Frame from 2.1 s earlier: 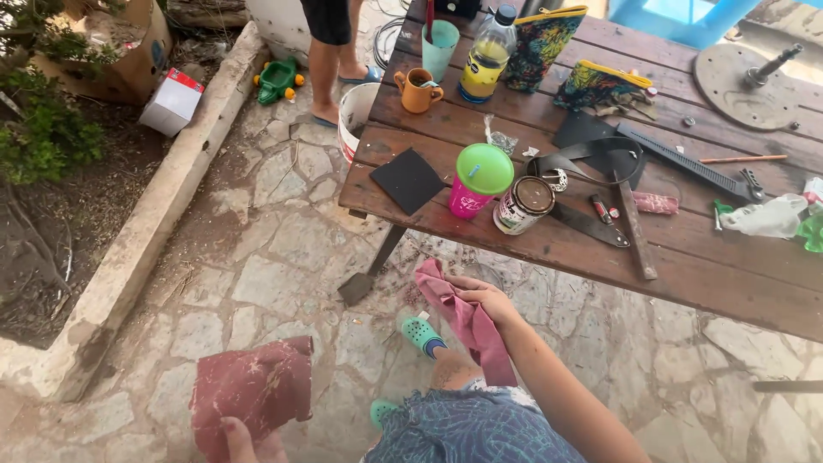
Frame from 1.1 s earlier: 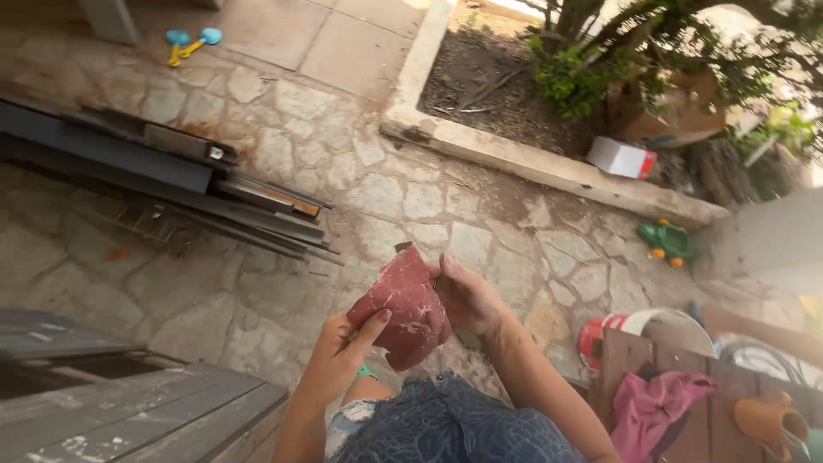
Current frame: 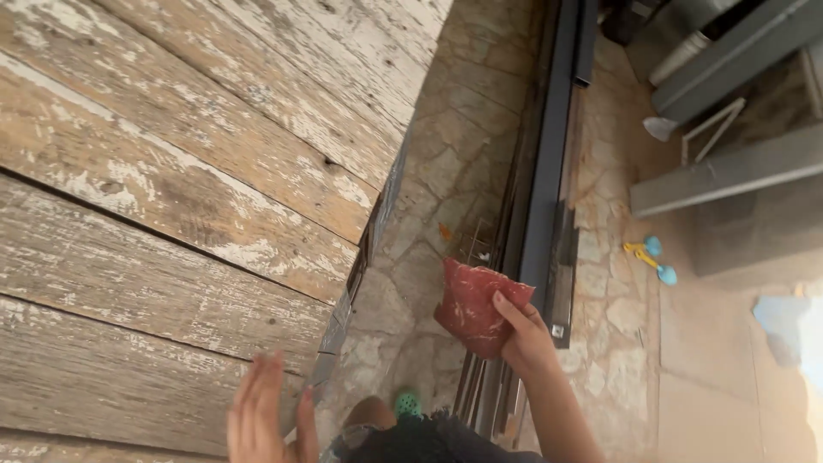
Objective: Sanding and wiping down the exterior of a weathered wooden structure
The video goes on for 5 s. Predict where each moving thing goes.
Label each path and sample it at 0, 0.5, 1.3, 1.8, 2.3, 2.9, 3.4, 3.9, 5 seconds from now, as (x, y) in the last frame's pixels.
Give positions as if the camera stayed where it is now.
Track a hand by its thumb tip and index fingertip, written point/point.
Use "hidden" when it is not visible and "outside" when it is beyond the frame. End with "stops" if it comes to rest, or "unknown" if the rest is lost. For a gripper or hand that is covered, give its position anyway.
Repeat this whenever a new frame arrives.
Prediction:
red sandpaper sheet: (481, 305) (438, 145) (282, 85) (290, 79) (306, 91) (292, 74) (306, 88) (291, 78) (268, 19)
right hand: (497, 295)/(488, 287) (444, 146)/(435, 137) (312, 110)/(299, 123) (322, 129)/(288, 125) (321, 148)/(280, 128) (302, 129)/(270, 114) (320, 131)/(296, 131) (318, 116)/(295, 123) (258, 46)/(252, 39)

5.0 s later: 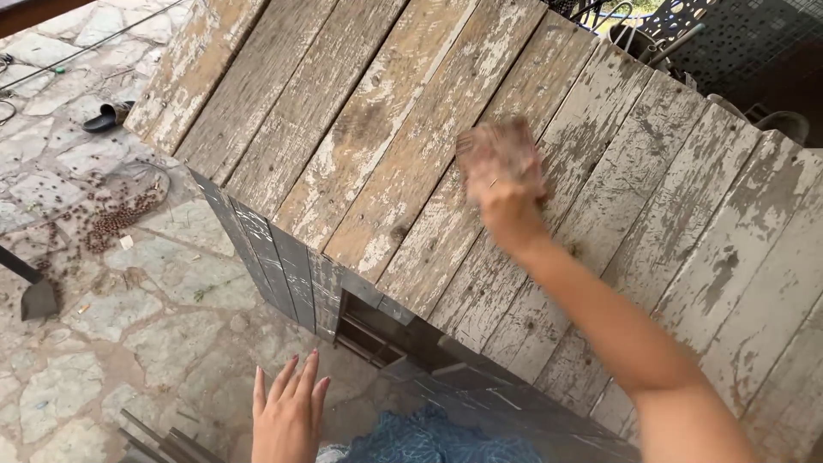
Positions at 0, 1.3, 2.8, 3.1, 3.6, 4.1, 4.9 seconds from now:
red sandpaper sheet: (502, 162) (503, 223) (483, 189) (484, 190) (435, 281) (444, 283) (399, 307)
left hand: (328, 384)/(316, 353) (295, 370)/(292, 338) (229, 343)/(233, 308) (225, 346)/(232, 315) (231, 340)/(238, 309) (231, 342)/(240, 311) (323, 376)/(352, 337)
right hand: (479, 158)/(473, 143) (525, 211)/(524, 201) (466, 169)/(470, 166) (455, 175)/(452, 192) (408, 267)/(411, 284) (411, 264)/(412, 284) (462, 277)/(411, 260)

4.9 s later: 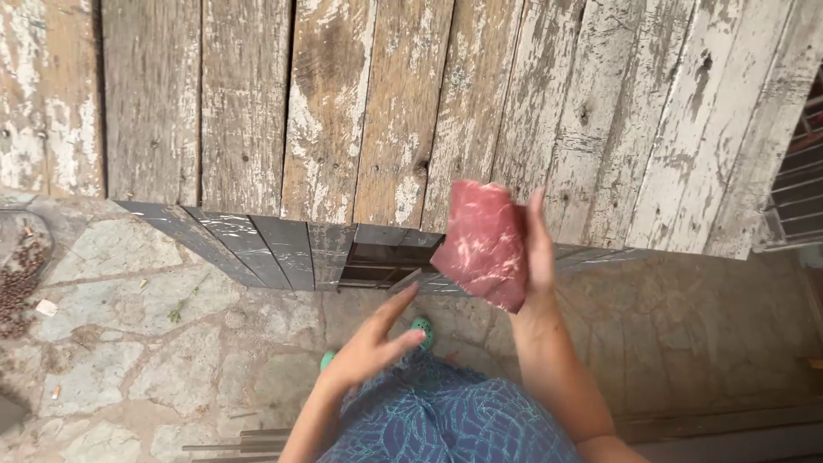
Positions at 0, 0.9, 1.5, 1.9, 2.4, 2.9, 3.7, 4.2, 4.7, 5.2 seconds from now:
red sandpaper sheet: (484, 246) (411, 196) (428, 234) (445, 238) (469, 237) (396, 161) (407, 177) (392, 159) (404, 163) (398, 201)
left hand: (423, 335)/(415, 286) (423, 216)/(427, 178) (451, 241)/(449, 209) (463, 248)/(466, 211) (481, 231)/(477, 205) (427, 170)/(420, 135) (443, 201)/(446, 156) (434, 185)/(438, 142) (430, 181)/(446, 137) (437, 218)/(440, 181)
right hand: (539, 192)/(469, 195) (531, 218)/(530, 246) (592, 226)/(592, 242) (593, 204)/(591, 220) (604, 204)/(602, 221) (612, 213)/(606, 227) (602, 228)/(578, 247) (531, 284)/(509, 301) (624, 262)/(592, 262) (614, 223)/(580, 218)

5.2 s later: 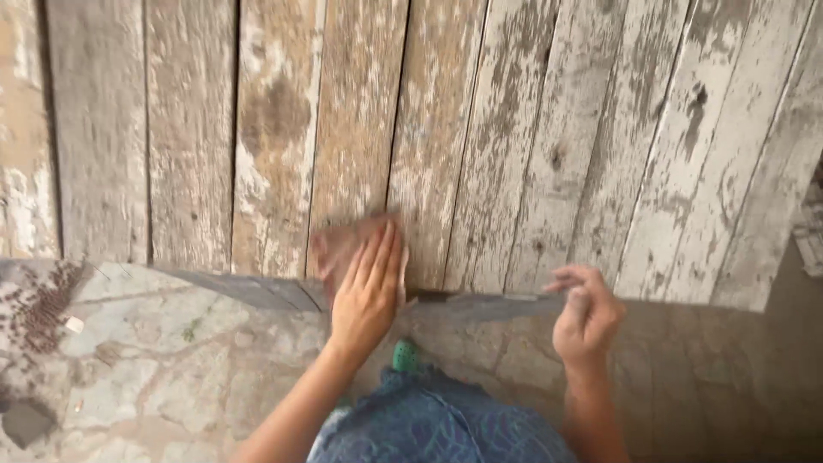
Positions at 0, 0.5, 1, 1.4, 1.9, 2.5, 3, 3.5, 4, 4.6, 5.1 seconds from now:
red sandpaper sheet: (358, 257) (372, 188) (383, 133) (386, 120) (427, 53) (423, 98) (427, 72) outside outside (425, 93) outside
left hand: (399, 274)/(402, 235) (395, 214)/(416, 172) (421, 148)/(423, 106) (433, 134)/(425, 93) (447, 93)/(476, 34) (441, 138)/(470, 89) (455, 99)/(474, 56) outside outside (463, 125)/(472, 89) outside
right hand: (582, 291)/(554, 276) (599, 271)/(570, 256) (602, 229)/(609, 196) (610, 228)/(617, 198) (607, 229)/(612, 199) (619, 221)/(621, 201) stops

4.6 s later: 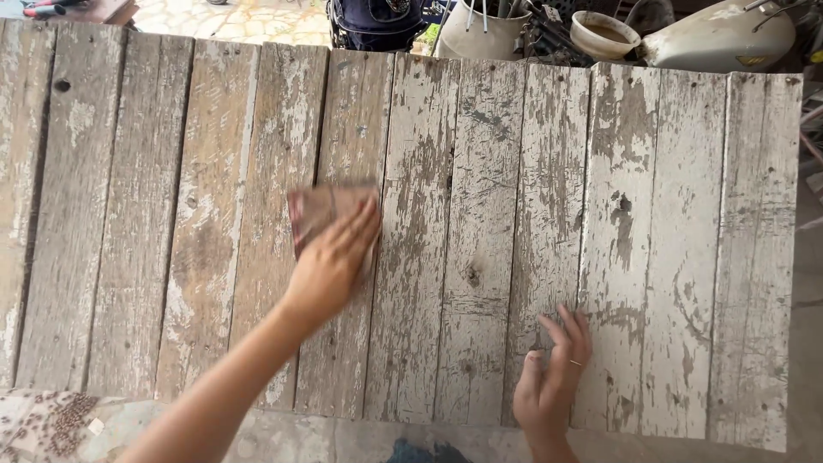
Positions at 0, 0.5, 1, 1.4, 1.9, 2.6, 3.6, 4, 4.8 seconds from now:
red sandpaper sheet: (331, 225) (322, 88) (314, 279) (308, 192) (293, 259) (294, 260) (292, 214) (299, 247) (272, 342)
left hand: (371, 250)/(380, 217) (355, 104)/(366, 67) (351, 300)/(354, 262) (355, 208)/(351, 171) (320, 284)/(328, 236) (329, 279)/(331, 237) (324, 239)/(332, 196) (339, 269)/(332, 228) (318, 357)/(316, 319)
right hand: (538, 350)/(539, 320) (533, 348)/(538, 318) (536, 349)/(538, 318) (536, 346)/(537, 321) (528, 343)/(531, 314) (521, 345)/(524, 314) (531, 346)/(530, 320) (525, 352)/(528, 324) (520, 353)/(528, 323)

